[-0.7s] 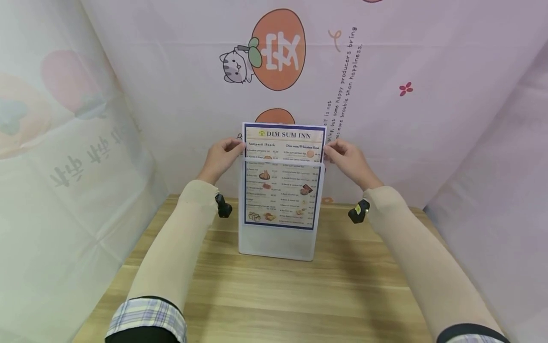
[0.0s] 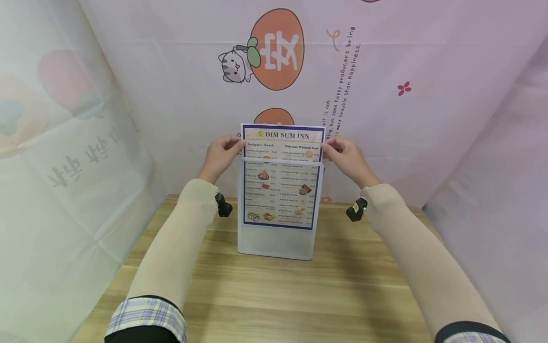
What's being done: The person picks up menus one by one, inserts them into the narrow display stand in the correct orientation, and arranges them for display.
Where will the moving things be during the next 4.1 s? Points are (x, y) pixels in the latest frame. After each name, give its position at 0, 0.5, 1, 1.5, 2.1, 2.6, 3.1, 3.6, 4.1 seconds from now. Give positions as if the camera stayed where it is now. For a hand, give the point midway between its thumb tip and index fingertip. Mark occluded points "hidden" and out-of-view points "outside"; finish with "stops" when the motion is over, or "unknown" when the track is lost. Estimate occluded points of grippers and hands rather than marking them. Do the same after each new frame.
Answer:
Dim Sum Inn paper menu: (280, 179) (280, 183) (280, 188) stops
left hand: (250, 142) (250, 145) (250, 150) (250, 152) (250, 155) (250, 149) (252, 139) stops
right hand: (327, 146) (327, 150) (326, 154) (325, 157) (325, 159) (325, 153) (323, 144) stops

